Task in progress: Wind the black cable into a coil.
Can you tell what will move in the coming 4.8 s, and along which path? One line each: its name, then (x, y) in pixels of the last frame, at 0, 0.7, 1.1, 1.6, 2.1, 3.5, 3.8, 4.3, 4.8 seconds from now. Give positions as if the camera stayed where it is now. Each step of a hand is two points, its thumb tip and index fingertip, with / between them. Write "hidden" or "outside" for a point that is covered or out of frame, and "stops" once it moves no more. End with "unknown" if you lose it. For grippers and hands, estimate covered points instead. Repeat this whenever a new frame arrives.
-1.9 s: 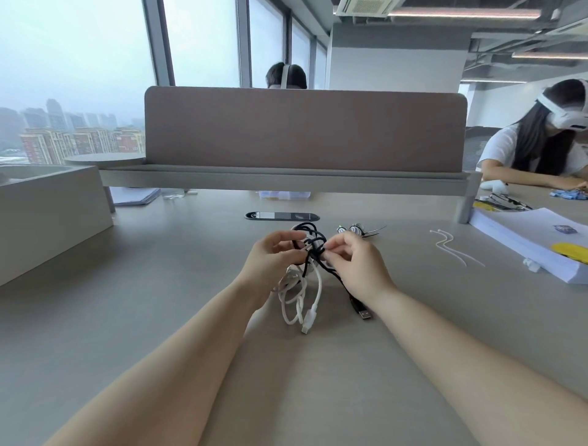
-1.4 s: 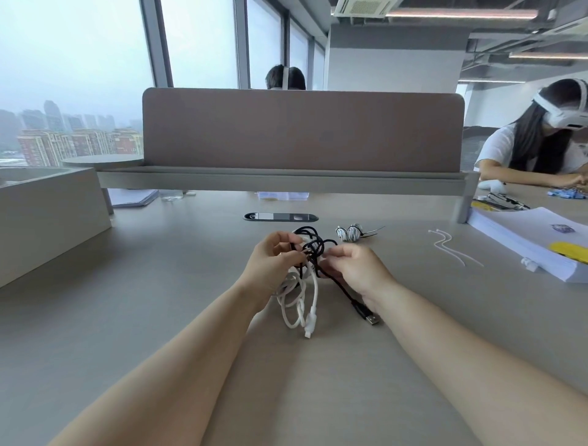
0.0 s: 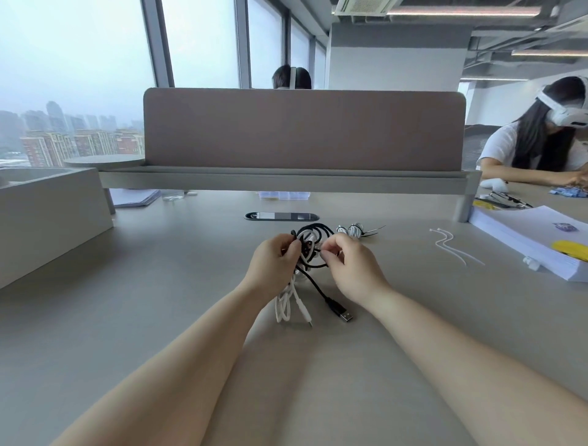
white USB cable: (289, 296) (283, 256) (295, 257) (225, 266) (231, 264) stops
left hand: (293, 243)/(289, 259) (252, 232)/(262, 235) (284, 234)/(292, 216) (306, 255)/(306, 252) (326, 257)/(321, 247) (313, 253)/(316, 247) (319, 256)/(320, 253) (315, 253)/(314, 250) (315, 256)/(317, 251)
right hand: (321, 250)/(321, 250) (370, 218)/(368, 223) (340, 220)/(328, 238) (343, 220)/(326, 232) (347, 232)/(344, 240) (325, 251)/(331, 254) (330, 251)/(332, 259) (322, 252)/(322, 251) (318, 262)/(324, 260)

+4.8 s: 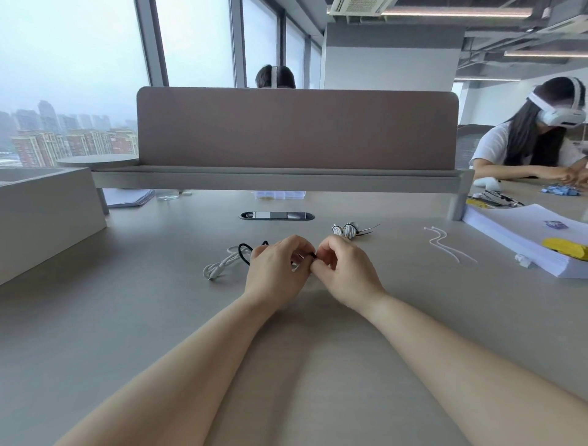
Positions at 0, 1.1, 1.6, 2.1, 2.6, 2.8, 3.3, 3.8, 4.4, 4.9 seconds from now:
black USB cable: (313, 256) (309, 259) (305, 242) (303, 257) (301, 245) (308, 243) (299, 252) (298, 250) (309, 249) (315, 267)
white USB cable: (225, 262) (221, 262) (221, 262) (219, 263) (215, 259) (217, 258) (220, 258) (218, 265) (236, 269) (235, 263)
left hand: (309, 255)/(312, 250) (308, 256)/(308, 254) (306, 249)/(301, 236) (297, 254)/(298, 248) (290, 239)/(290, 250) (295, 236)/(301, 247) (299, 260)/(303, 245) (281, 238)/(279, 235) (308, 253)/(297, 253) (284, 263)/(302, 255)
right hand: (313, 261)/(319, 259) (317, 247)/(322, 251) (309, 248)/(312, 252) (333, 226)/(328, 251) (346, 239)/(349, 257) (341, 249)/(344, 258) (340, 226)/(345, 231) (325, 255)/(330, 254) (314, 248)/(320, 248) (323, 245)/(322, 249)

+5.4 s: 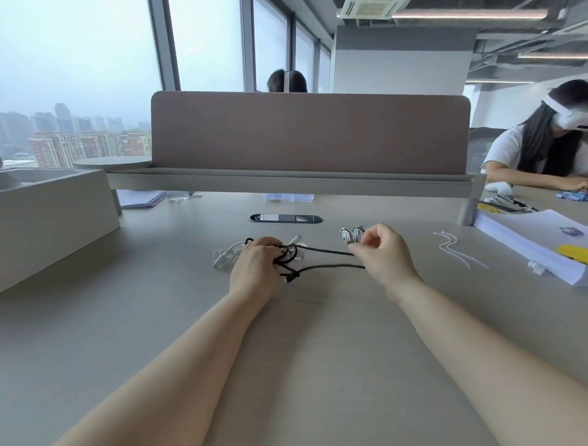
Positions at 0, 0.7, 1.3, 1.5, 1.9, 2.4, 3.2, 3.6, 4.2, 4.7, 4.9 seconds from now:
black USB cable: (296, 257) (299, 257) (309, 267) (312, 271) (302, 269) (311, 258) (306, 244) (307, 260) (310, 261) stops
white USB cable: (231, 255) (242, 254) (251, 255) (300, 260) (299, 257) (300, 264) (301, 265) (307, 269) (310, 293) (319, 302) (312, 301)
left hand: (265, 264)/(284, 251) (293, 271)/(293, 266) (302, 272)/(294, 281) (307, 268)/(288, 282) (300, 270)/(308, 252) (282, 268)/(291, 251) (274, 255)/(278, 231) (289, 242)/(293, 221) (299, 240)/(305, 241) (320, 248)/(319, 247) (314, 245)/(314, 248)
right hand: (352, 243)/(364, 243) (383, 211)/(385, 233) (319, 262)/(316, 254) (327, 265)/(322, 261) (318, 257)/(321, 259) (378, 223)/(376, 229) (368, 214)/(359, 224) (330, 232)/(335, 236) (325, 241)/(328, 243) (324, 249)/(326, 248) (334, 254)/(337, 250)

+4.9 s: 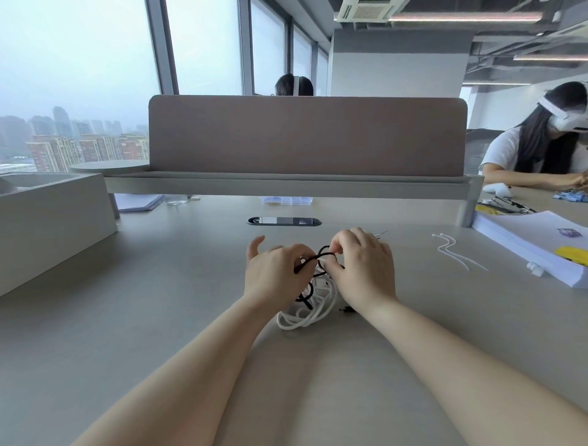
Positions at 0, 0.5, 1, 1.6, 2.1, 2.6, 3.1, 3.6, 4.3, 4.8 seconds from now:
black USB cable: (312, 264) (309, 263) (304, 258) (300, 258) (304, 265) (290, 264) (320, 252) (315, 265) (313, 272) (314, 275)
white USB cable: (311, 305) (290, 300) (291, 301) (289, 303) (279, 298) (280, 298) (284, 285) (307, 293) (307, 268) (299, 267)
left hand: (312, 249)/(312, 252) (275, 249)/(282, 250) (276, 249)/(282, 264) (273, 252)/(280, 261) (253, 263)/(260, 269) (257, 255)/(261, 266) (273, 235)/(280, 237) (309, 254)/(300, 261) (283, 261)/(291, 256) (269, 251)/(272, 251)
right hand: (333, 257)/(336, 253) (372, 247)/(370, 239) (352, 235)/(356, 230) (315, 244)/(323, 233) (374, 239)/(379, 233) (309, 264)/(311, 272) (343, 253)/(344, 252) (340, 235)/(333, 245) (333, 254)/(335, 255) (327, 283)/(325, 280)

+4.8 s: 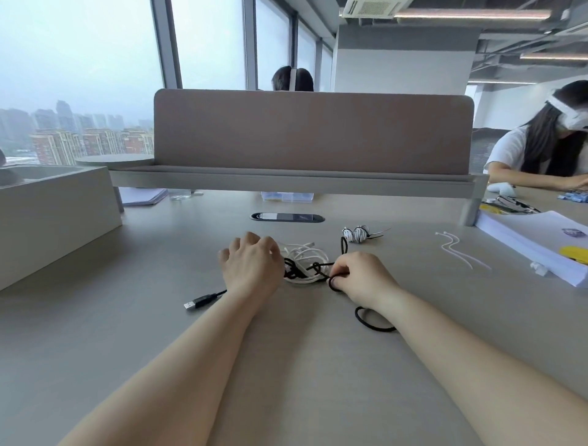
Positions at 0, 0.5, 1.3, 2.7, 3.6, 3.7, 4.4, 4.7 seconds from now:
black USB cable: (318, 270) (330, 243) (316, 256) (327, 261) (335, 258) (330, 257) (342, 276) (348, 278)
white USB cable: (303, 262) (270, 250) (250, 255) stops
left hand: (274, 247)/(276, 246) (298, 257)/(296, 246) (300, 239)/(312, 246) (309, 246)/(315, 256) (271, 220)/(289, 251) (263, 219)/(286, 252) (347, 270)/(326, 266) (345, 265)/(333, 272)
right hand: (331, 278)/(328, 276) (367, 218)/(361, 224) (311, 267)/(321, 245) (329, 269)/(321, 260) (389, 252)/(374, 233) (378, 258)/(361, 239) (340, 247)/(348, 260) (346, 237)/(347, 252)

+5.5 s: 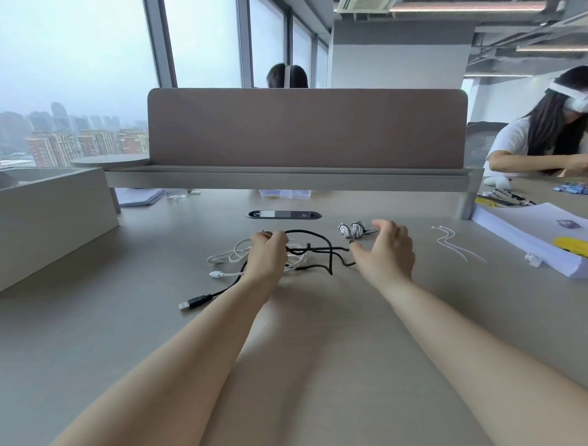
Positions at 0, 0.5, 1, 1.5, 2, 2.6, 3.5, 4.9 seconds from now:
black USB cable: (311, 250) (301, 250) (316, 241) (317, 247) (321, 255) (330, 252) (316, 251) (303, 246)
white USB cable: (241, 254) (241, 254) (241, 254) (241, 254) (241, 254) (241, 254) (217, 258) (277, 254)
left hand: (284, 241)/(279, 244) (283, 228)/(303, 266) (312, 234)/(313, 243) (312, 243)/(302, 239) (303, 253)/(321, 250) (329, 267)/(334, 271) (267, 251)/(257, 259) (248, 217)/(261, 226)
right hand: (358, 242)/(374, 226) (311, 256)/(307, 248) (336, 242)/(337, 246) (329, 239)/(328, 231) (328, 247)/(330, 249) (333, 237)/(338, 237) (396, 231)/(400, 228) (367, 252)/(369, 260)

